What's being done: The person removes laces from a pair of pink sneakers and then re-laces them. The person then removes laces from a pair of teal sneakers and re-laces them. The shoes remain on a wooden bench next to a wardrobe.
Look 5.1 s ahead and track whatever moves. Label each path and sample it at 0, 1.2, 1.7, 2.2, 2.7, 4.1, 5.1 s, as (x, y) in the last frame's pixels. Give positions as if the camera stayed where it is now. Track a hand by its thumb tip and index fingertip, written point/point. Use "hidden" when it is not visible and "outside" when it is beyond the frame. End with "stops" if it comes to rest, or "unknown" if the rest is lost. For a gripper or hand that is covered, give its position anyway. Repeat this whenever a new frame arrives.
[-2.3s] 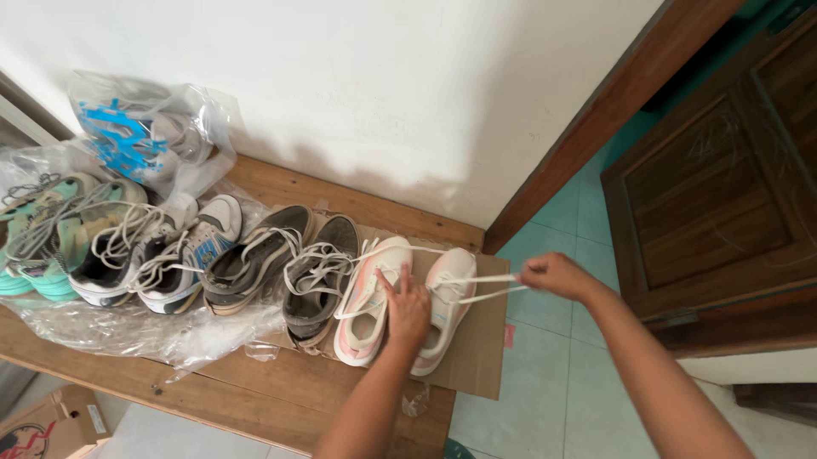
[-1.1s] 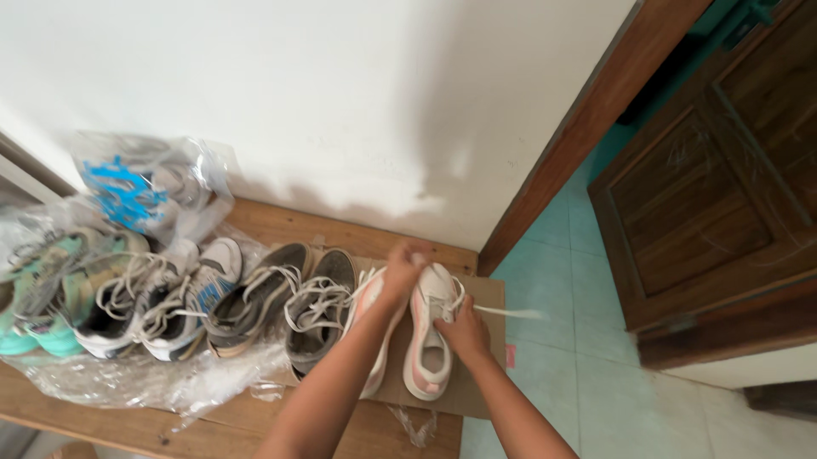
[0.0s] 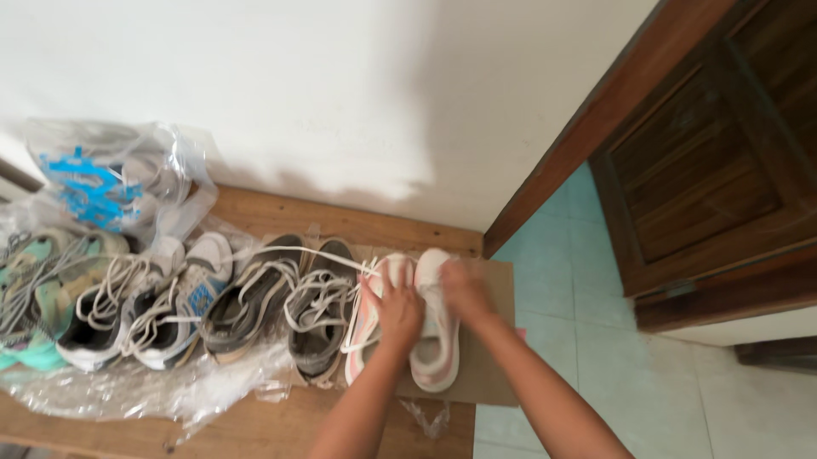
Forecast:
white shoelace: (373, 270) (473, 283) (473, 308) (488, 285) (523, 276) (457, 307) (465, 304)
left hand: (417, 295)/(409, 294) (412, 302)/(409, 300) (415, 305)/(412, 303) (407, 303)/(402, 297) (412, 303)/(407, 293) (424, 306)/(434, 295) (444, 300)/(444, 296)
right hand: (442, 283)/(444, 278) (509, 256)/(506, 260) (532, 283)/(518, 271) (544, 267)/(539, 255) (610, 247)/(597, 248) (450, 320)/(458, 321) (454, 318)/(458, 321)

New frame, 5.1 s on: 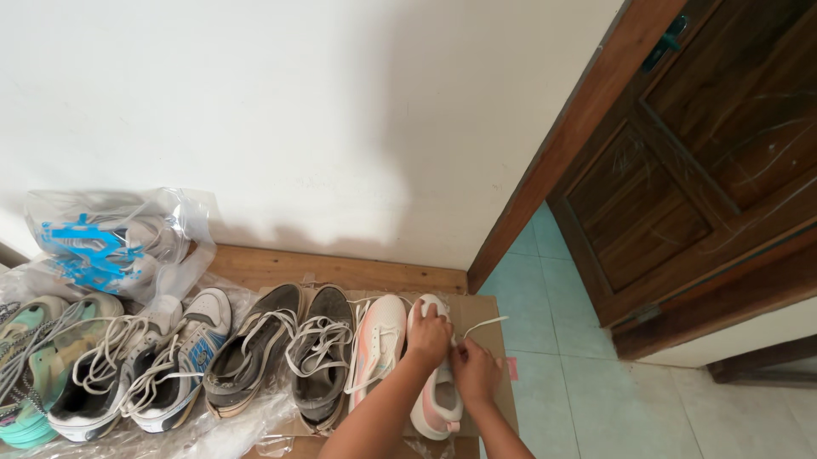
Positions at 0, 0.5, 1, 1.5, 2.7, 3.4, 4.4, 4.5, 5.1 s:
pink and white sneaker: (435, 370) (435, 371) (441, 377) (433, 373) hidden (430, 381) (450, 347) stops
white shoelace: (463, 335) (459, 342) (458, 340) (459, 338) hidden (432, 346) (450, 340) (455, 348) (449, 330)
left hand: (444, 333)/(443, 330) (444, 343)/(432, 338) (434, 313)/(440, 312) (438, 358)/(425, 341) (449, 325)/(451, 306) (489, 264)/(482, 249) (454, 355)/(436, 337) stops
right hand: (454, 349)/(458, 352) (460, 353)/(467, 357) (469, 363)/(476, 365) (448, 354)/(455, 356) (443, 381)/(453, 379) (439, 362)/(449, 363) (445, 336)/(445, 329) (444, 334)/(446, 328) (439, 325)/(434, 314)

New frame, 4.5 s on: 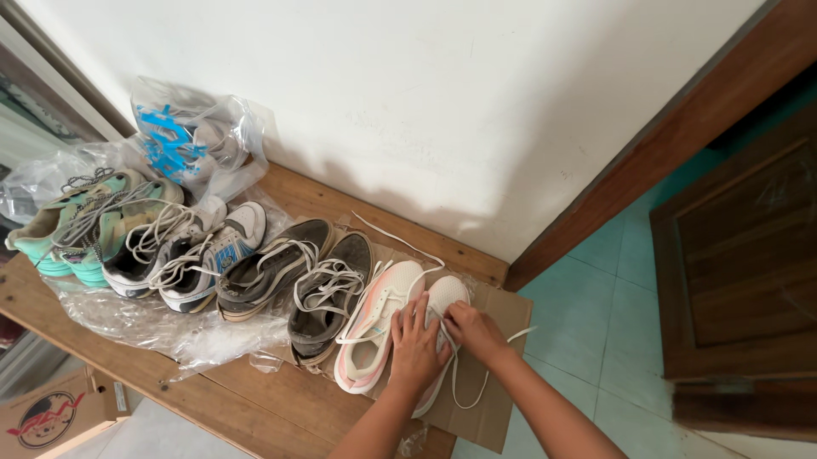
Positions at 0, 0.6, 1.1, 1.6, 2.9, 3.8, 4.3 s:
pink and white sneaker: (440, 337) (440, 336) (443, 335) (445, 338) (422, 355) (425, 324) (425, 324)
white shoelace: (451, 338) (449, 317) (474, 275) (464, 318) (445, 313) (419, 329) (419, 329)
left hand: (447, 344)/(436, 321) (449, 348)/(437, 320) (444, 350)/(435, 340) (446, 347)/(436, 333) (444, 282)/(438, 274) (240, 247)/(245, 244) (84, 198)/(93, 193)
right hand: (445, 319)/(450, 315) (442, 309)/(441, 296) (529, 201)/(528, 208) (501, 327)/(510, 330) (456, 324)/(450, 336) (332, 354)/(354, 334) (237, 294)/(254, 291)

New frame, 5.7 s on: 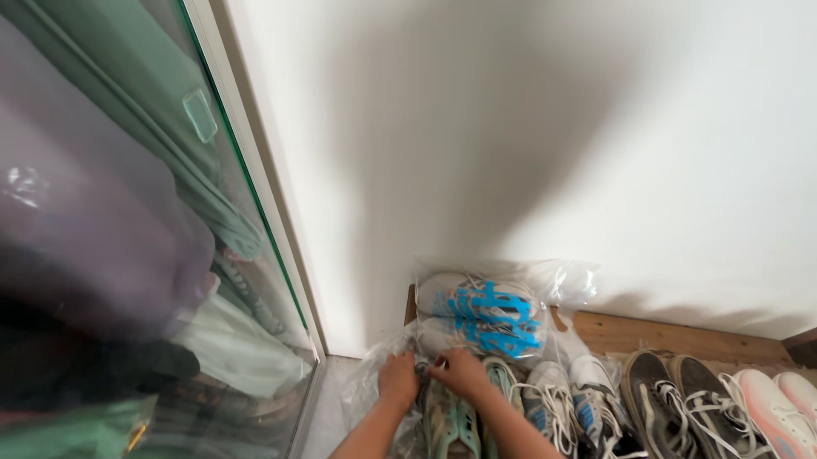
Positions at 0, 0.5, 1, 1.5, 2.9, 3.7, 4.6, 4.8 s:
teal sneaker: (449, 423) (449, 423) (449, 423) (449, 423) (449, 423) (449, 423) (461, 439) (460, 437)
dark speckled shoelace: (423, 367) (455, 341) (510, 329) (586, 361) (482, 364) (471, 357) (448, 385) (445, 387)
left hand: (415, 374)/(410, 358) (452, 352)/(450, 338) (439, 323)/(435, 327) (413, 325)/(407, 328) (470, 354)/(468, 350) (479, 373)/(465, 323) (459, 409)/(442, 391) (454, 407)/(440, 389)
right hand: (431, 373)/(441, 368) (469, 330)/(465, 339) (588, 344)/(588, 353) (672, 373)/(666, 377) (490, 369)/(490, 361) (472, 359)/(465, 349) (452, 383)/(445, 380) (453, 383)/(446, 380)

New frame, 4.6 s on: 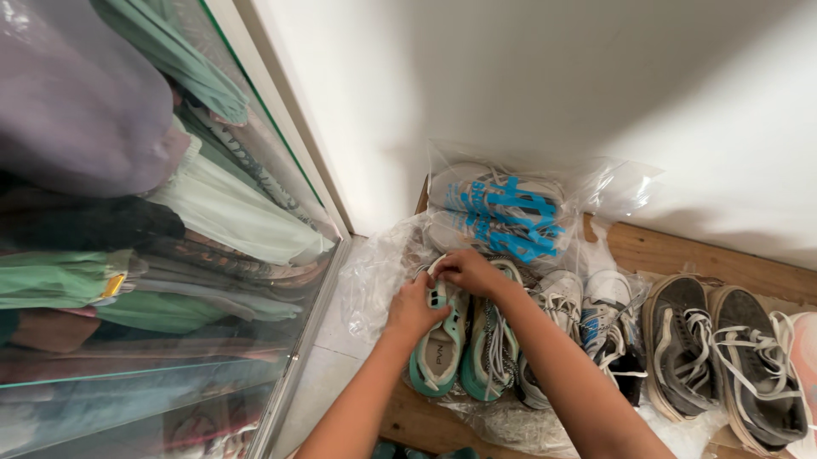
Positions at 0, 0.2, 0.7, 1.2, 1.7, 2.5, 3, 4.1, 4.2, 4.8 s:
left hand: (443, 305)/(429, 286) (437, 303)/(426, 284) (432, 305)/(426, 289) (428, 300)/(421, 293) (426, 300)/(418, 294) (427, 299)/(421, 292) (425, 297)/(420, 289) stops
right hand: (442, 280)/(435, 276) (442, 280)/(435, 276) (442, 283)/(434, 280) (439, 288)/(433, 284) (439, 289)/(432, 283) (441, 285)/(432, 283) (441, 285)/(429, 283) (438, 287)/(434, 286) (434, 287)/(430, 285) (430, 295)/(429, 290)

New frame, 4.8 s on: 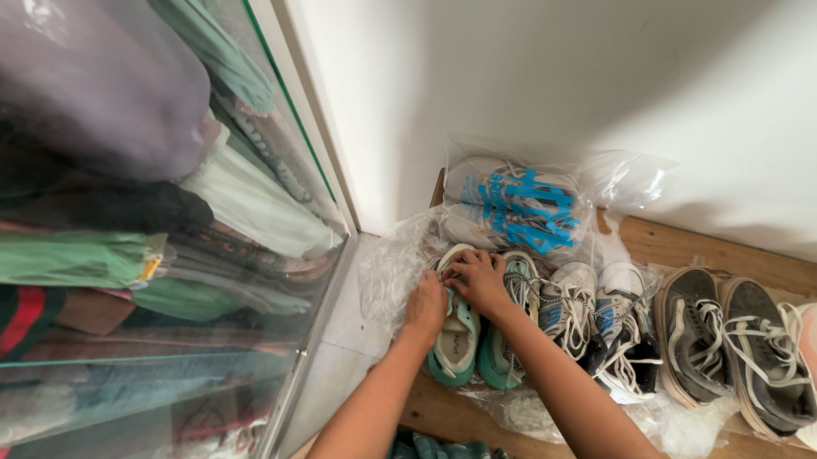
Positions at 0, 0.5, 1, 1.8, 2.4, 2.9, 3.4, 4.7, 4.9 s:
dark speckled shoelace: (446, 284) (444, 283) (407, 278) (444, 271) (455, 237) (440, 190) (386, 285) (393, 265) (390, 267)
left hand: (441, 284)/(433, 281) (433, 262)/(428, 243) (350, 189)/(375, 183) (450, 215)/(470, 233) (486, 198)/(483, 208) (458, 75)/(462, 58) (478, 109)/(484, 114) (470, 284)/(475, 280) (473, 277)/(475, 277)
right hand: (448, 286)/(447, 281) (460, 288)/(466, 282) (503, 282)/(505, 276) (496, 248)/(490, 238) (438, 264)/(432, 245) (426, 277)/(417, 263) (482, 277)/(488, 259) (479, 295)/(485, 287) (479, 297)/(486, 288)

